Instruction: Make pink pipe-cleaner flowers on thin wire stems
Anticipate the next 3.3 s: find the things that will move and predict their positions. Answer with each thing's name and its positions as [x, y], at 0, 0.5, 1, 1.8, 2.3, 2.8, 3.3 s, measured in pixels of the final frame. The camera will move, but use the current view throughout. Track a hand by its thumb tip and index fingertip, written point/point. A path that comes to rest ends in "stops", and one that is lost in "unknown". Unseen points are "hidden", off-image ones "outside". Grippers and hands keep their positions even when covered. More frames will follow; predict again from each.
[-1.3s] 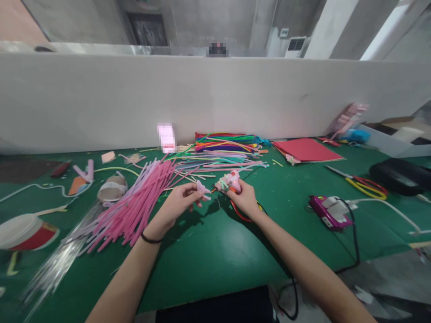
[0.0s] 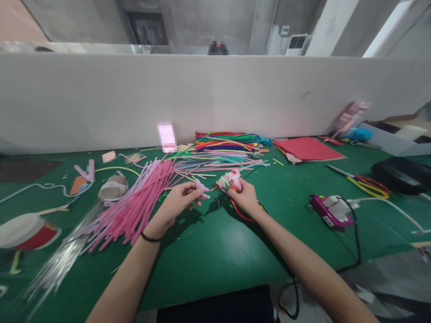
pink hot glue gun: [231, 180] [230, 180] [272, 169] [273, 176] stops
right hand: [229, 189]/[233, 190] [228, 190]/[231, 190] [267, 175]/[274, 175] [214, 200]/[214, 199] [216, 199]/[214, 196] [217, 195]/[212, 195] [210, 199]/[211, 198]

